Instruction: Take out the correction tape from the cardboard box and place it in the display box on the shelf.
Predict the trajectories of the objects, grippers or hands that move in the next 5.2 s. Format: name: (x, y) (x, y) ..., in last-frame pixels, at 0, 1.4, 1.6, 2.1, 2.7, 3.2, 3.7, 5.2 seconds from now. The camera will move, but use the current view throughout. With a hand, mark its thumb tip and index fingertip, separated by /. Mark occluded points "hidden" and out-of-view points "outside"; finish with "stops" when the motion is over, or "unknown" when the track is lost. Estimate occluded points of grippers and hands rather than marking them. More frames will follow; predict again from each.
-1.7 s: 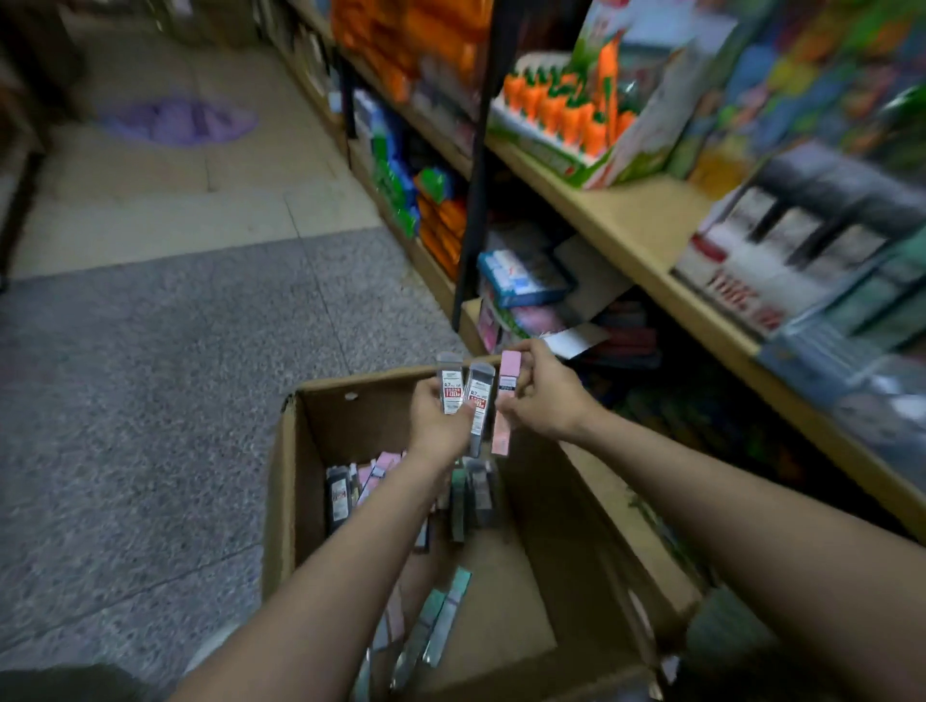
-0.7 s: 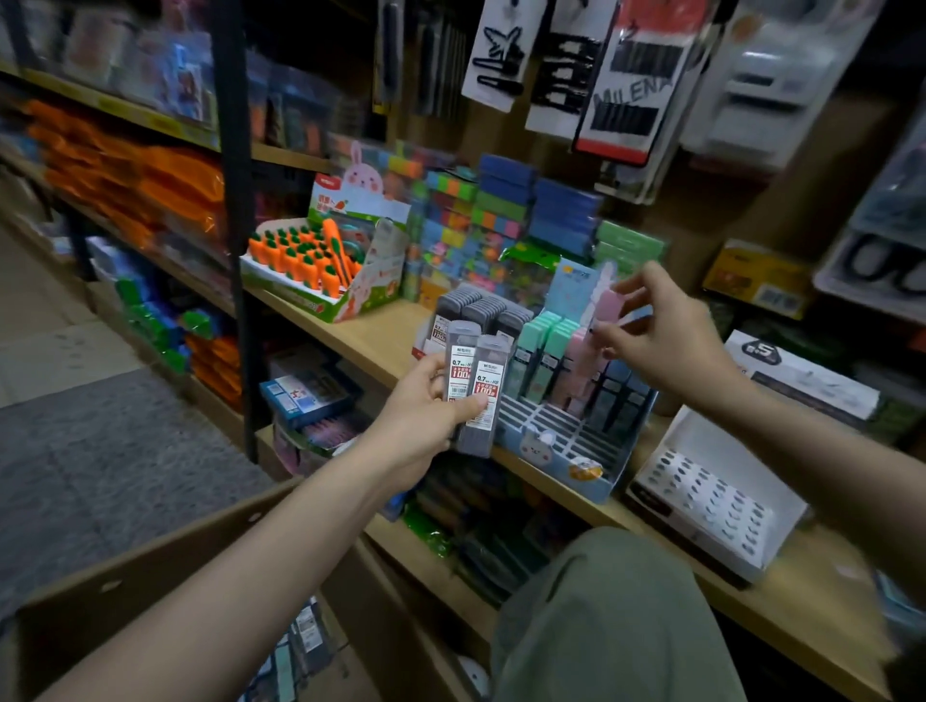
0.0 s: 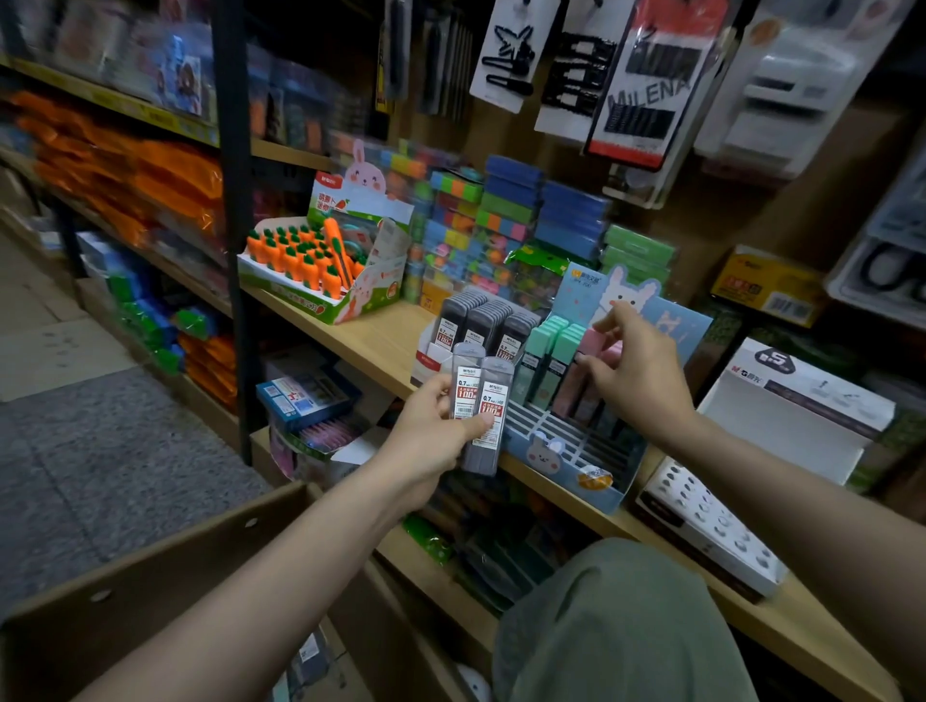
pink slim case: (580, 371) (562, 396) (562, 396) (562, 396) hidden hidden hidden hidden
grey case with white label: (466, 388) (462, 381) (467, 378) (458, 364) (475, 339) stops
grey case with white label: (489, 415) (510, 374) (495, 376) (479, 376) (508, 342) stops
left hand: (490, 414)/(483, 383) (456, 366)/(476, 364) (466, 369)/(480, 364) (474, 363)/(474, 349) (472, 403)/(472, 358) (468, 407)/(473, 358) (395, 443)/(403, 419) outside
right hand: (581, 356)/(595, 336) (511, 335)/(521, 320) (502, 333)/(507, 326) (470, 331)/(478, 318) (497, 300)/(509, 295) (491, 328)/(509, 314) (440, 348)/(432, 350) outside/(327, 680)

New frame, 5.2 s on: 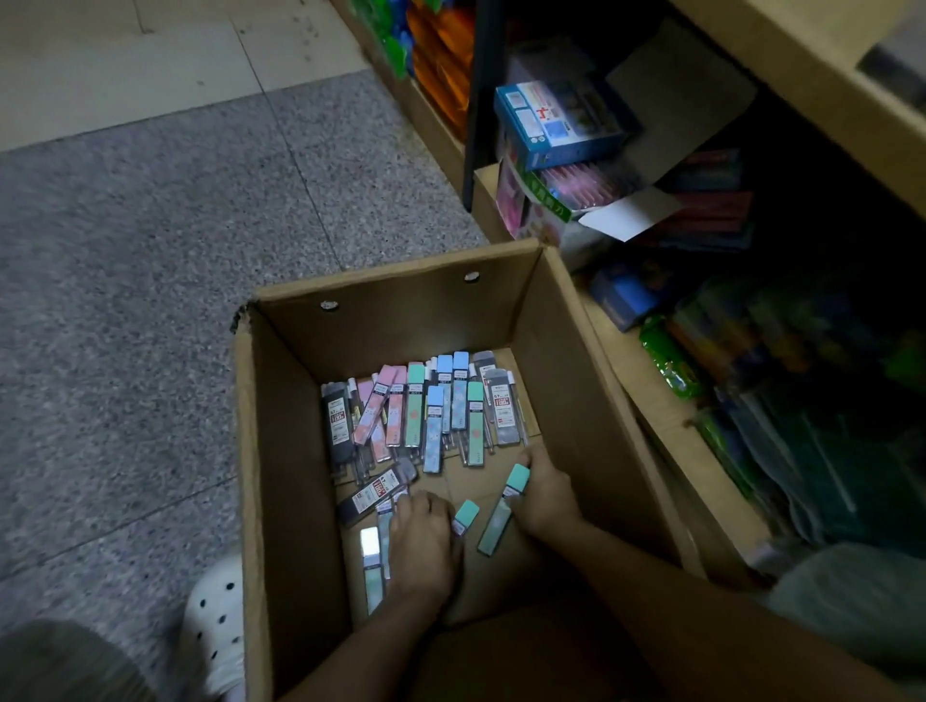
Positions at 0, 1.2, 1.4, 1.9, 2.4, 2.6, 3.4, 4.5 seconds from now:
mint green slim case: (503, 508) (428, 416) (430, 415) (489, 315) (844, 216) outside outside hidden
mint green slim case: (459, 525) (413, 416) (414, 413) (470, 312) (828, 200) outside outside outside
grey case with white label: (502, 407) (483, 373) (482, 371) (516, 385) outside hidden outside hidden
left hand: (458, 520)/(454, 499) (442, 425)/(434, 418) (444, 427)/(434, 418) (491, 341)/(482, 310) (924, 187)/(924, 159) outside outside outside
right hand: (511, 493)/(519, 457) (491, 419)/(477, 357) (496, 399)/(483, 359) (523, 364)/(527, 324) outside unknown

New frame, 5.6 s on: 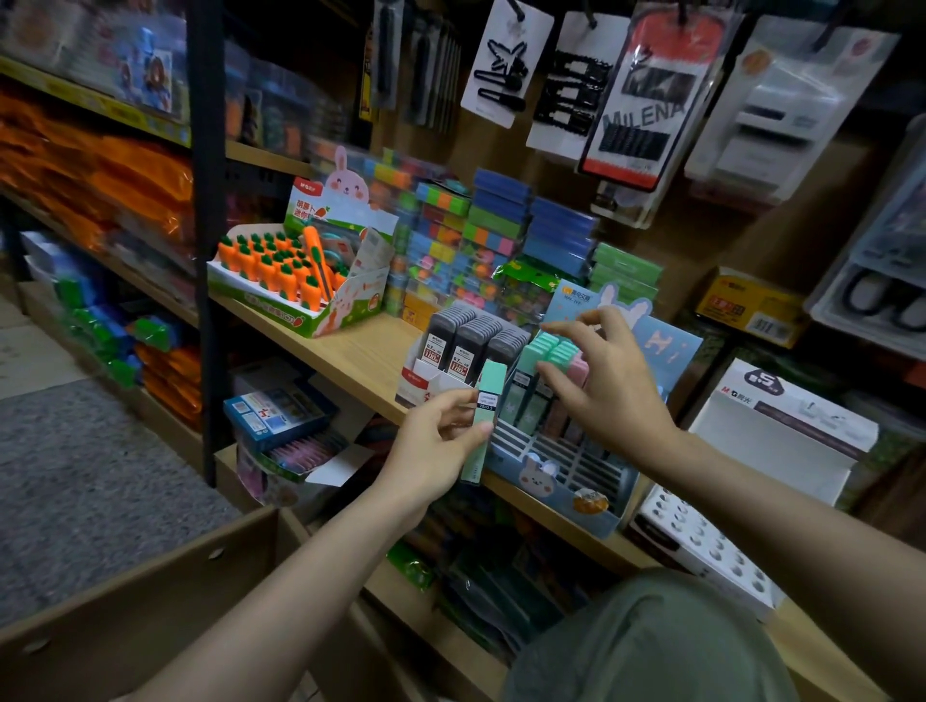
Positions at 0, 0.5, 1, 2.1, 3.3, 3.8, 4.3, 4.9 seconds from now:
mint green slim case: (482, 420) (547, 396) (574, 388) (536, 398) hidden hidden hidden hidden
left hand: (490, 422)/(489, 388) (524, 422)/(530, 392) (521, 491)/(532, 438) (500, 487)/(517, 445) outside outside outside outside
right hand: (539, 363)/(546, 328) (556, 372)/(568, 339) (583, 365)/(603, 345) (519, 378)/(532, 360) outside/(251, 685) outside/(252, 674) outside (245, 660)/(255, 632)

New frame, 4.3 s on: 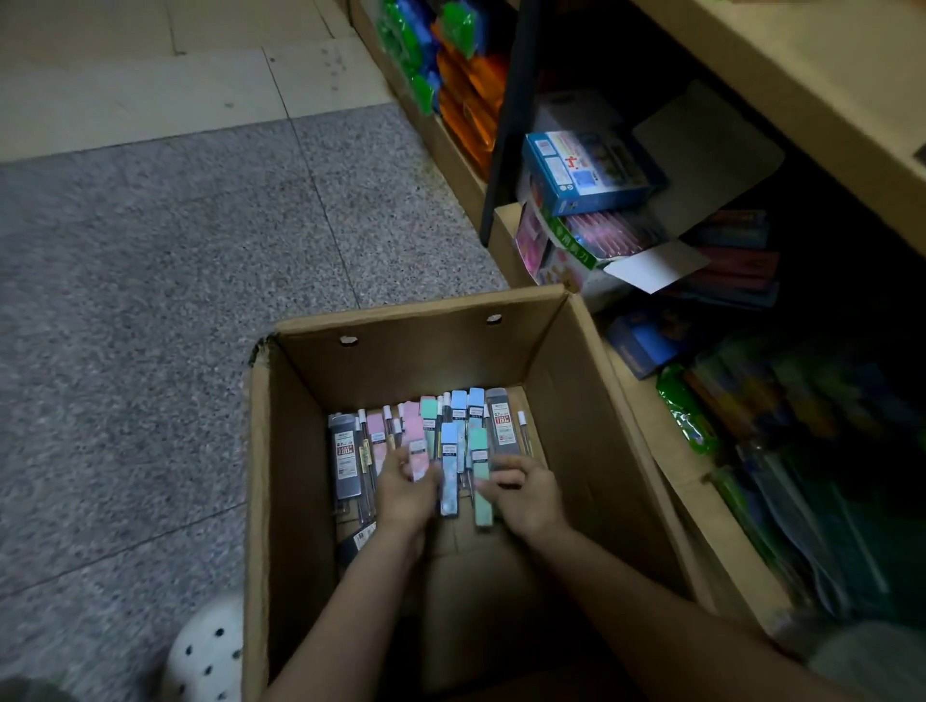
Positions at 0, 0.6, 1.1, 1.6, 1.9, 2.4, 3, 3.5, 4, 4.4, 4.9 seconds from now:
pink slim case: (417, 452) (415, 442) (426, 450) (484, 355) (699, 209) outside outside outside outside outside outside
mint green slim case: (480, 476) (444, 468) (455, 467) (508, 391) (707, 294) outside outside outside hidden hidden outside
grey case with white label: (501, 421) (498, 417) (496, 427) (544, 384) (837, 288) hidden outside outside stops
left hand: (439, 464)/(419, 452) (436, 451)/(432, 448) (450, 453)/(428, 449) (513, 378)/(503, 357) (727, 275)/(710, 234) outside outside outside outside outside outside
right hand: (474, 483)/(491, 464) (495, 426)/(506, 404) (497, 431)/(503, 411) (529, 393)/(554, 338) (826, 261)/outside unknown

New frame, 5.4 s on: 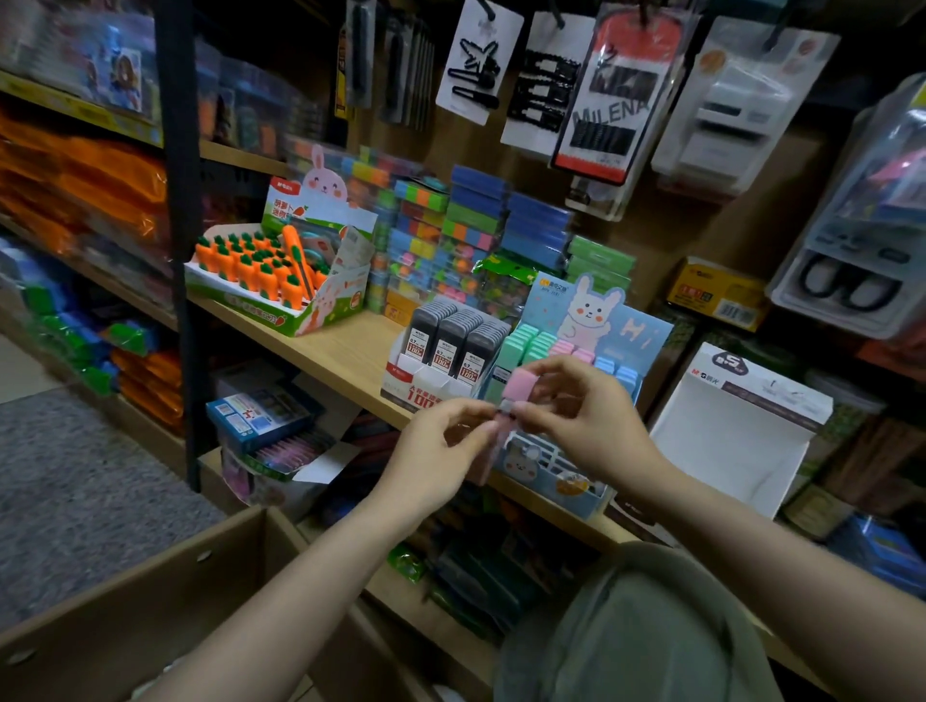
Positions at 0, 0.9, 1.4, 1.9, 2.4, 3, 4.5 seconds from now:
pink slim case: (503, 421) (567, 387) (566, 395) (574, 398) stops
pink slim case: hidden hidden hidden hidden outside outside (235, 655)
left hand: (493, 422)/(501, 402) (505, 486)/(523, 431) (499, 500)/(527, 434) (257, 598)/(273, 603) outside outside outside
right hand: (510, 407)/(520, 371) (575, 379)/(581, 356) (574, 390)/(586, 347) (328, 548)/(320, 541) outside outside (220, 669)/(238, 656)

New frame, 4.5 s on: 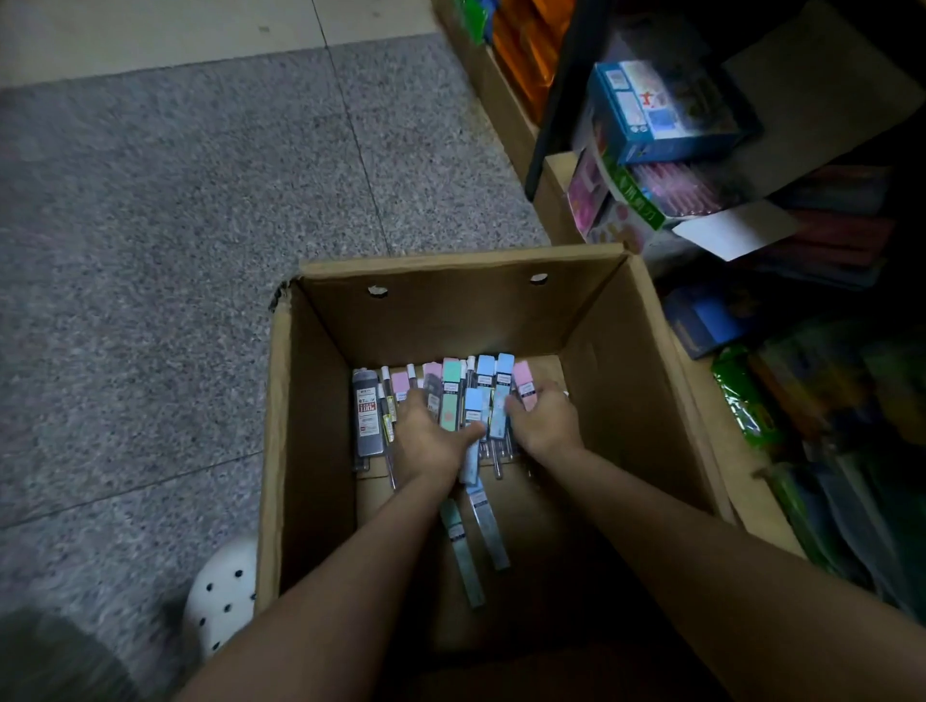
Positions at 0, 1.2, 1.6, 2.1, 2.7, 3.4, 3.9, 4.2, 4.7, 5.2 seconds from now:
grey case with white label: (431, 401) (455, 426) (468, 433) (483, 377) outside hidden hidden hidden hidden outside
mint green slim case: (450, 395) (474, 424) (489, 431) (502, 388) outside outside outside outside outside outside
light blue slim case: (472, 434) (484, 454) (490, 474) (537, 436) outside hidden hidden hidden hidden outside
light blue slim case: (501, 395) (504, 429) (504, 463) (561, 439) hidden hidden hidden hidden hidden hidden
pink slim case: (525, 389) (521, 421) (526, 434) (600, 399) hidden hidden hidden hidden hidden hidden
left hand: (487, 422)/(442, 400) (490, 450)/(462, 433) (492, 454)/(476, 444) (529, 407)/(499, 414) outside unknown
right hand: (511, 394)/(526, 390) (504, 430)/(510, 426) (495, 449)/(501, 450) (548, 421)/(552, 410) unknown

